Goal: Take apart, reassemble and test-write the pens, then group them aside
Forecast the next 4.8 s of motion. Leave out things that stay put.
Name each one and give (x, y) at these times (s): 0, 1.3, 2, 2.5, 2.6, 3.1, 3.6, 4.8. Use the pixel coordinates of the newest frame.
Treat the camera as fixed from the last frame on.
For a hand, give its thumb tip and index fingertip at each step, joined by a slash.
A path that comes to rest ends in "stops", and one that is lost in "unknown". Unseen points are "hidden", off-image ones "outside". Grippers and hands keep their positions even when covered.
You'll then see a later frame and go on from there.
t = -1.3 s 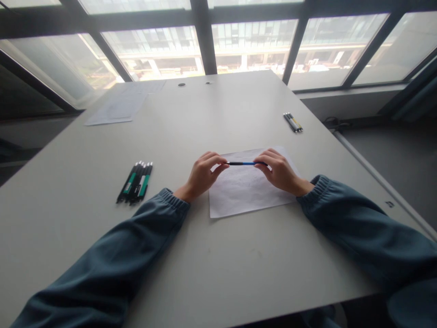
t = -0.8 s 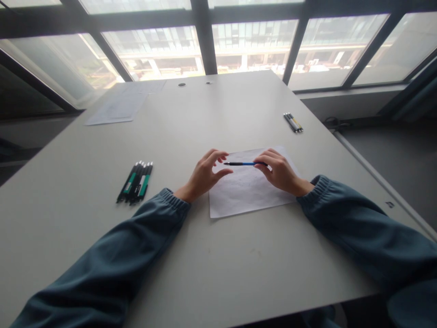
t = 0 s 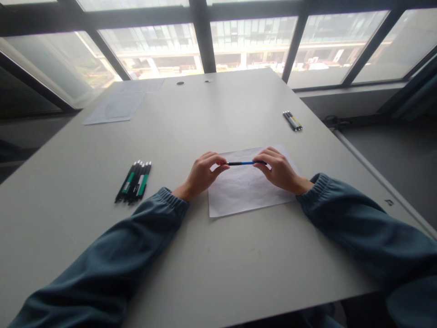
blue pen with black grip: (246, 163) (246, 164) (246, 164) (246, 164) (246, 165) (247, 165) (270, 157) (276, 154)
left hand: (230, 167)/(226, 166) (229, 166)/(226, 166) (227, 163)/(226, 169) (229, 167)/(226, 171) (230, 169)/(227, 170) (230, 170)/(227, 170) (218, 164)/(227, 170) (231, 178)/(236, 170)
right hand: (255, 165)/(252, 165) (254, 166)/(252, 166) (254, 166)/(252, 166) (255, 166)/(253, 166) (255, 165)/(254, 166) (254, 163)/(255, 165) (281, 132)/(281, 144) (263, 149)/(264, 153)

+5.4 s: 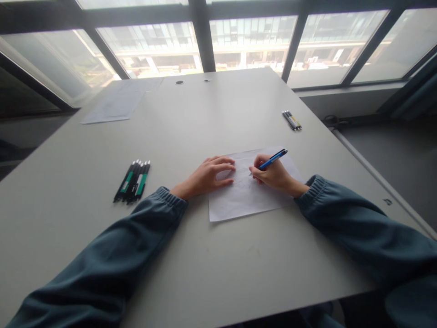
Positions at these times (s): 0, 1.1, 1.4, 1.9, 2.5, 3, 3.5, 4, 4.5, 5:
blue pen with black grip: (269, 162) (269, 162) (273, 158) (262, 166) (247, 167) (241, 160) (235, 155) (236, 157) (278, 126) (286, 130)
right hand: (246, 169)/(256, 171) (248, 168)/(257, 171) (249, 162)/(257, 165) (250, 168)/(255, 167) (252, 169)/(248, 159) (262, 154)/(258, 156) (255, 156)/(253, 156) (256, 160)/(253, 162) (291, 134)/(289, 136) (295, 139)/(294, 142)

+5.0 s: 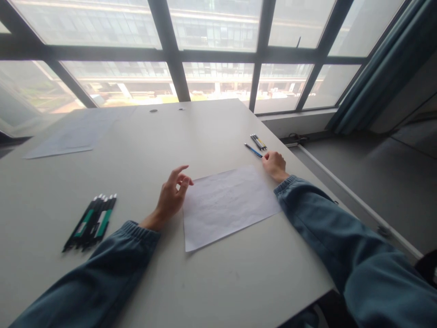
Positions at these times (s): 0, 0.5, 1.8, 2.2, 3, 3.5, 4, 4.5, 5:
left hand: (189, 178)/(187, 167) (190, 179)/(190, 169) (192, 180)/(191, 170) (191, 180)/(191, 171) (192, 182)/(195, 176) (193, 182)/(197, 179) (200, 192)/(205, 179) (203, 196)/(207, 184) (191, 191)/(195, 180)
right hand: (264, 158)/(264, 161) (261, 157)/(262, 159) (259, 152)/(261, 152) (260, 152)/(262, 153) (261, 152)/(263, 154) (261, 151)/(263, 154) (237, 163)/(230, 160) (226, 189)/(217, 183) (225, 190)/(217, 184)

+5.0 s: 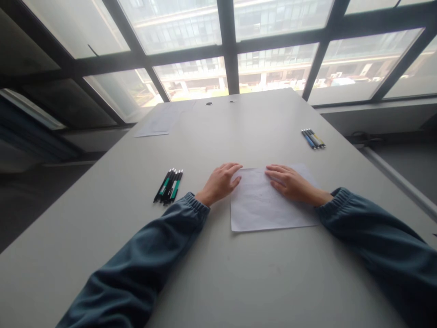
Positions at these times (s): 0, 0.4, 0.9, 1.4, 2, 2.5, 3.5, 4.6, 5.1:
black pen: (161, 188) (161, 186) (161, 184) (160, 178) (240, 170) (265, 172) stops
left hand: (240, 177)/(243, 167) (187, 169)/(187, 160) (172, 177)/(168, 173) (167, 172)/(165, 169) (230, 163)/(224, 161) (248, 178)/(244, 174) (246, 173)/(246, 171) stops
right hand: (272, 182)/(263, 174) (272, 183)/(263, 174) (272, 183)/(264, 172) (274, 179)/(266, 168) (275, 173)/(270, 169) (284, 171)/(282, 168) (285, 168)/(286, 168) stops

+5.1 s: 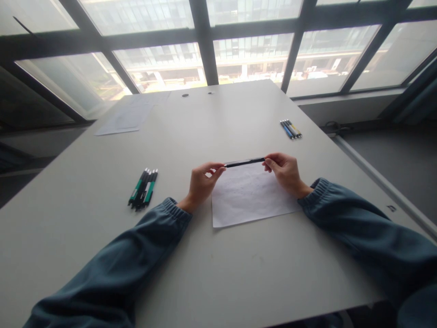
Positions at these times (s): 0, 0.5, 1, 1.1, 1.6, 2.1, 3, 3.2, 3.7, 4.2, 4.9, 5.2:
left hand: (225, 168)/(224, 166) (225, 168)/(224, 167) (225, 168)/(224, 168) (226, 168)/(224, 168) (225, 168)/(225, 170) (225, 168)/(225, 171) (225, 168)/(225, 173) stops
right hand: (264, 159)/(265, 160) (264, 159)/(265, 161) (265, 158)/(265, 162) (265, 158)/(266, 162) (265, 158)/(267, 164) (265, 158)/(267, 164) (265, 158)/(267, 166) stops

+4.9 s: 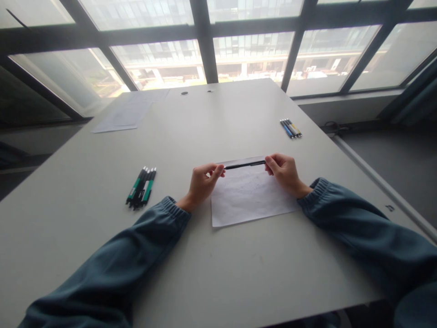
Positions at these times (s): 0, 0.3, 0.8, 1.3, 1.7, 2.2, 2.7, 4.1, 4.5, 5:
left hand: (224, 166)/(224, 175) (224, 166)/(225, 175) (224, 166)/(224, 176) (223, 165)/(224, 176) (223, 165)/(223, 177) (224, 165)/(223, 178) (223, 166)/(223, 178) (230, 172)/(225, 164) (229, 173)/(227, 172) (229, 175)/(227, 176)

